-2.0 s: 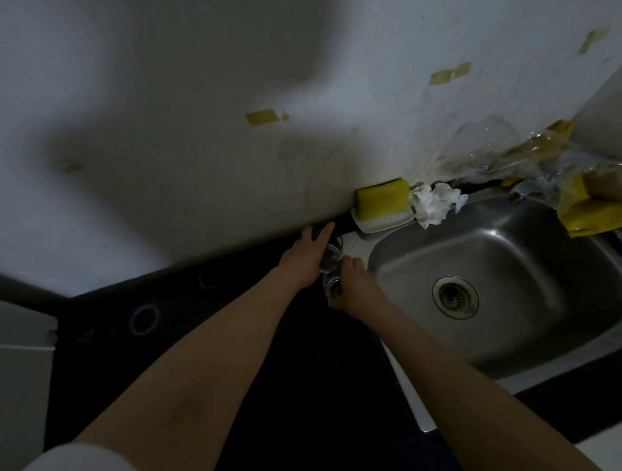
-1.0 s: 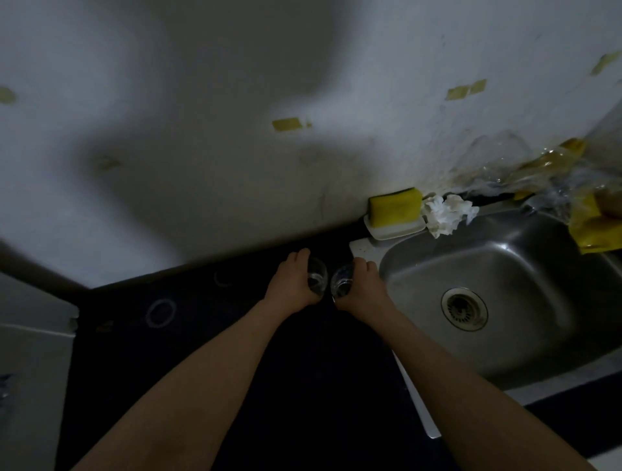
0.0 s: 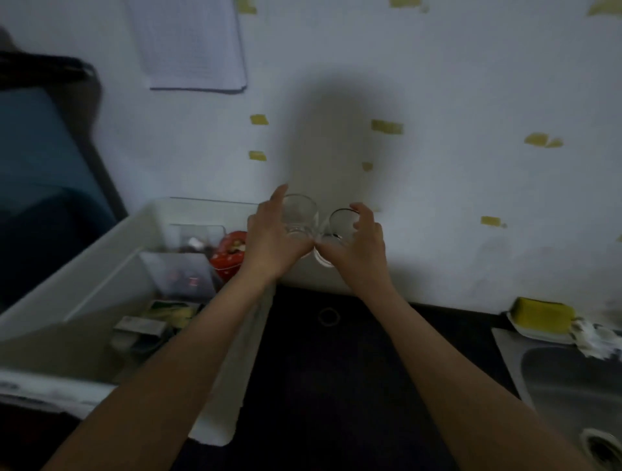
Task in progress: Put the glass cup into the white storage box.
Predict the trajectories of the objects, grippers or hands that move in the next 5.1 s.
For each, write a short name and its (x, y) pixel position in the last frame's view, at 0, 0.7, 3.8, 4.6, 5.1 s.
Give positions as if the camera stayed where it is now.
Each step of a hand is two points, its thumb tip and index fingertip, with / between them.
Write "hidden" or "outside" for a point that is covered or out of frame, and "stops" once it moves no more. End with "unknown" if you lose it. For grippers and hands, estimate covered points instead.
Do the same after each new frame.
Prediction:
clear glass cup: (298, 221) (129, 286) (105, 376) stops
clear glass cup: (337, 235) (145, 291) (134, 375) (128, 374) (122, 373)
left hand: (318, 234)/(285, 182) (137, 297)/(156, 255) (106, 371)/(122, 357) (101, 369)/(117, 351) (103, 364)/(117, 347)
right hand: (311, 238)/(350, 200) (141, 292)/(171, 257) (134, 381)/(143, 334) (128, 379)/(142, 336) (121, 378)/(139, 335)

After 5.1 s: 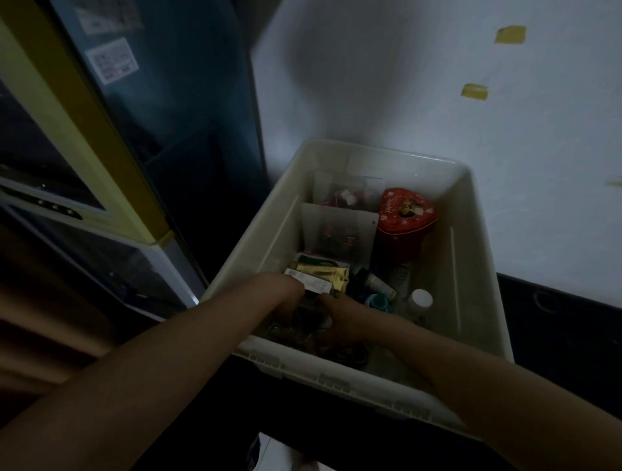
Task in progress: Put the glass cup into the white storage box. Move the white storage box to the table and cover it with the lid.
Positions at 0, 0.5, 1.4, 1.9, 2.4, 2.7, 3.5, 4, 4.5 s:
clear glass cup: (282, 331) outside stops
clear glass cup: (316, 335) outside stops
white storage box: (362, 279) (362, 279) (368, 286) (373, 297) (379, 328) (381, 367) outside hidden hidden
left hand: (291, 320)/(292, 302) (299, 214)/(297, 196) (294, 229)/(272, 186) (285, 242)/(276, 238) (269, 279)/(268, 247) (246, 340)/(256, 304) unknown
right hand: (309, 337)/(309, 291) (402, 237)/(413, 223) (470, 247)/(491, 236) (476, 248)/(504, 250) (489, 275)/(501, 264) (498, 316)/(505, 296) outside unknown

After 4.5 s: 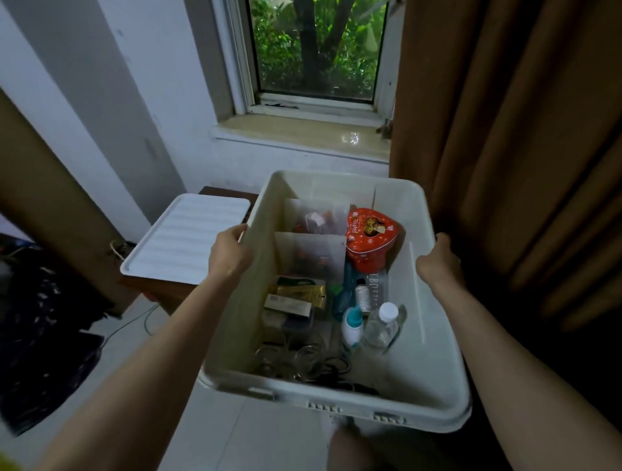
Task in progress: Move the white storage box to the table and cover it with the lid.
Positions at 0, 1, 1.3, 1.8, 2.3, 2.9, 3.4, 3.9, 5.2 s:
white storage box: (338, 296) (284, 214) (279, 211) (270, 207) (247, 247) stops
white ribbed lid: (187, 238) (187, 238) (187, 238) (187, 238) (187, 238) (187, 238) (187, 237) (193, 244) (231, 175)
left hand: (244, 247)/(241, 223) (230, 198)/(230, 187) (231, 193)/(231, 185) (227, 194)/(227, 184) (233, 186)/(224, 178) (141, 220)/(139, 222) (135, 238)/(129, 240) (141, 246)/(134, 247) (169, 177)/(170, 192)
right hand: (422, 256)/(435, 240) (349, 210)/(361, 209) (341, 204)/(354, 208) (335, 205)/(348, 207) (300, 189)/(307, 177) (177, 190)/(176, 188) (201, 224)/(215, 224) (223, 232)/(238, 234) (261, 138)/(264, 135)

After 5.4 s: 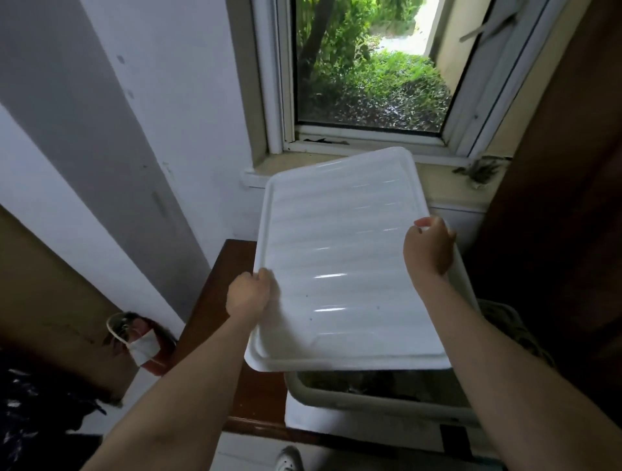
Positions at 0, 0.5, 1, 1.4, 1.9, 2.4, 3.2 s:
white ribbed lid: (348, 264) (376, 280) (388, 297) (390, 301) (387, 304) stops
left hand: (261, 268)/(258, 286) (292, 268)/(285, 281) (298, 276)/(297, 296) (300, 279)/(300, 299) (300, 283)/(297, 297) (303, 284)/(296, 296) (301, 288)/(297, 295)
right hand: (423, 230)/(418, 222) (463, 251)/(457, 246) (475, 274)/(469, 266) (476, 279)/(471, 271) (470, 291)/(466, 282) (479, 302)/(476, 288) (477, 306)/(472, 292)

